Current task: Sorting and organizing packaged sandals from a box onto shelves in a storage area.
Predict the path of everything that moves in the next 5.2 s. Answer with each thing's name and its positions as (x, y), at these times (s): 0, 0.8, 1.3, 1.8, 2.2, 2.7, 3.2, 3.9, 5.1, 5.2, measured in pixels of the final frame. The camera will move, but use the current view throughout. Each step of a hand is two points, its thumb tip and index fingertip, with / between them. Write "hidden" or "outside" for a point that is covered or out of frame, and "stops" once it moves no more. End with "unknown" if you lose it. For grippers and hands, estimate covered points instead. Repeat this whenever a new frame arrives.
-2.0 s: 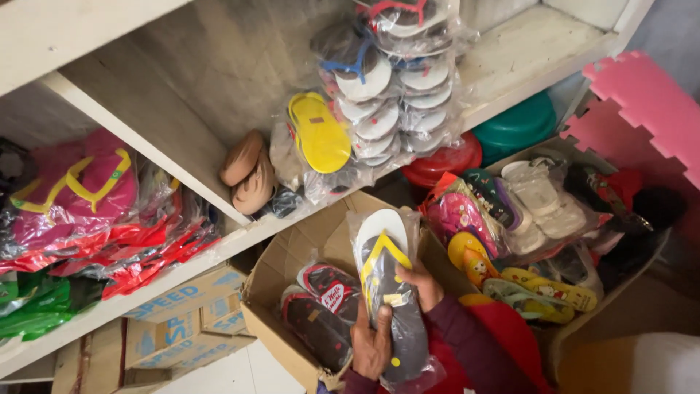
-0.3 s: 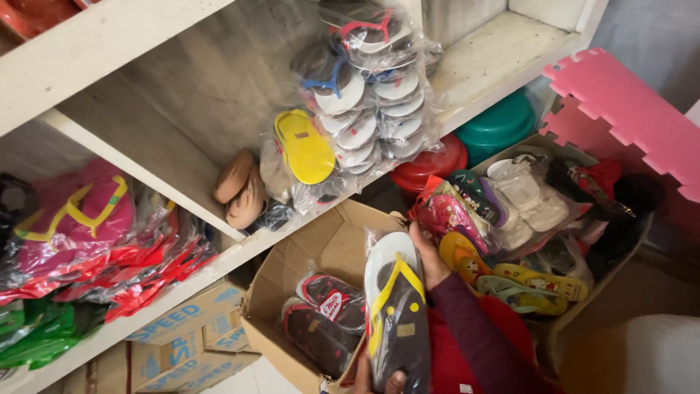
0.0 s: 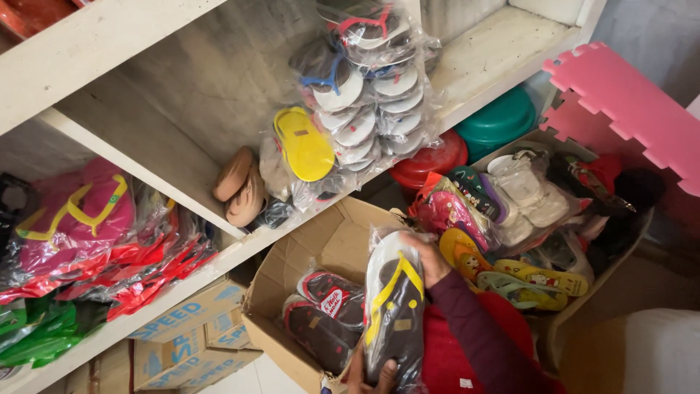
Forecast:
bagged black flip-flops with yellow straps: (394, 312) (383, 305) (255, 168) (292, 135) (273, 149) stops
bagged black flip-flops with red straps: (334, 299) (334, 299) (334, 299) (334, 299) (334, 299) (326, 300) (316, 293) (306, 286) (301, 273) (291, 276)
left hand: (390, 359)/(367, 332) (374, 335)/(347, 311) (276, 192)/(271, 185) (303, 138)/(281, 130) (300, 187)/(281, 173) (365, 333)/(361, 300) (332, 305)/(324, 288) (251, 258)/(247, 246) (217, 273)/(231, 275) (207, 258)/(222, 258)
right hand: (405, 236)/(390, 235) (398, 238)/(380, 245) (323, 223)/(329, 187) (336, 198)/(347, 156) (364, 260)/(362, 244) (371, 307)/(357, 290) (347, 261)/(341, 259) (350, 289)/(335, 278) (390, 246)/(373, 225) (380, 270)/(357, 248)

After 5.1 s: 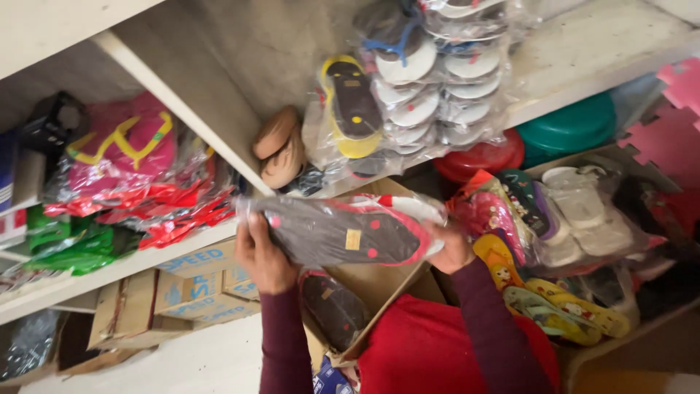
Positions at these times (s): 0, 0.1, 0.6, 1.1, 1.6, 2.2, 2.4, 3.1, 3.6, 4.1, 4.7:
bagged black flip-flops with red straps: (341, 231) (331, 232) (333, 232) (338, 234) (349, 241) (389, 284) (389, 271) (355, 198) (331, 76) (355, 68) (335, 91)
left hand: (253, 216)/(266, 221) (246, 199)/(260, 203) (260, 179)/(270, 189) (272, 173)/(281, 182) (283, 177)/(289, 185) (358, 223)/(339, 204) (374, 253)/(341, 232) (357, 246)/(338, 224) (321, 74)/(309, 55) (346, 60)/(335, 61) (314, 242)/(307, 236)
right hand: (430, 224)/(414, 200) (415, 247)/(393, 221) (413, 258)/(396, 228) (413, 270)/(390, 244) (411, 272)/(379, 241) (378, 246)/(365, 227) (387, 229)/(380, 215) (378, 249)/(377, 206) (367, 138)/(378, 105) (386, 179)/(395, 149) (366, 259)/(365, 243)

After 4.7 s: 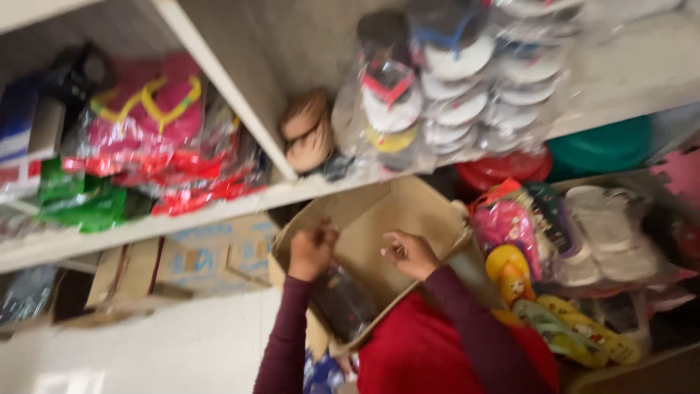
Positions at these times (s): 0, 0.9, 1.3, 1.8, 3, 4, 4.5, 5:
bagged black flip-flops with red straps: (343, 301) (351, 284) (405, 273) (473, 235) (394, 267) (575, 242) (536, 246) (515, 240)
left hand: (336, 229)/(329, 222) (311, 302)/(323, 305) (343, 343)/(364, 313) (429, 332)/(410, 274) (289, 222)/(269, 206) unknown
right hand: (384, 252)/(385, 237) (385, 238)/(389, 227) (418, 216)/(407, 210) (488, 197)/(443, 180) (441, 265)/(401, 222) (513, 254)/(483, 224) (519, 249)/(498, 229) (489, 240)/(472, 221)

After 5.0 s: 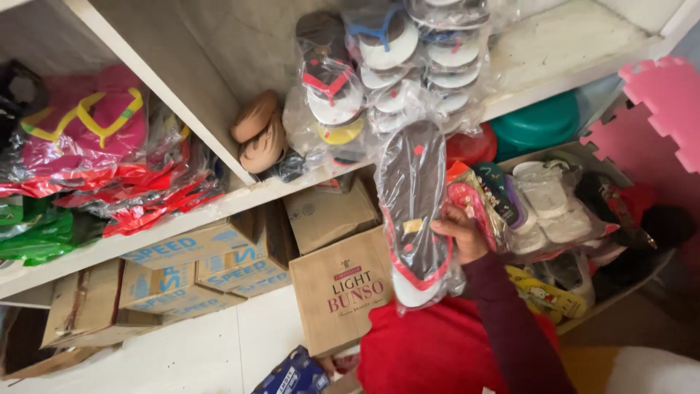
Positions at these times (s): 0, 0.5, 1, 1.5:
bagged black flip-flops with red straps: (417, 208) (396, 223) (386, 228) (387, 229)
left hand: (243, 380)/(247, 363) (393, 246)/(376, 226) (372, 245)/(372, 236) (371, 245)/(368, 231)
right hand: (435, 225)/(420, 211) (415, 212)/(401, 213) (418, 201)/(395, 203) (419, 200)/(396, 199)

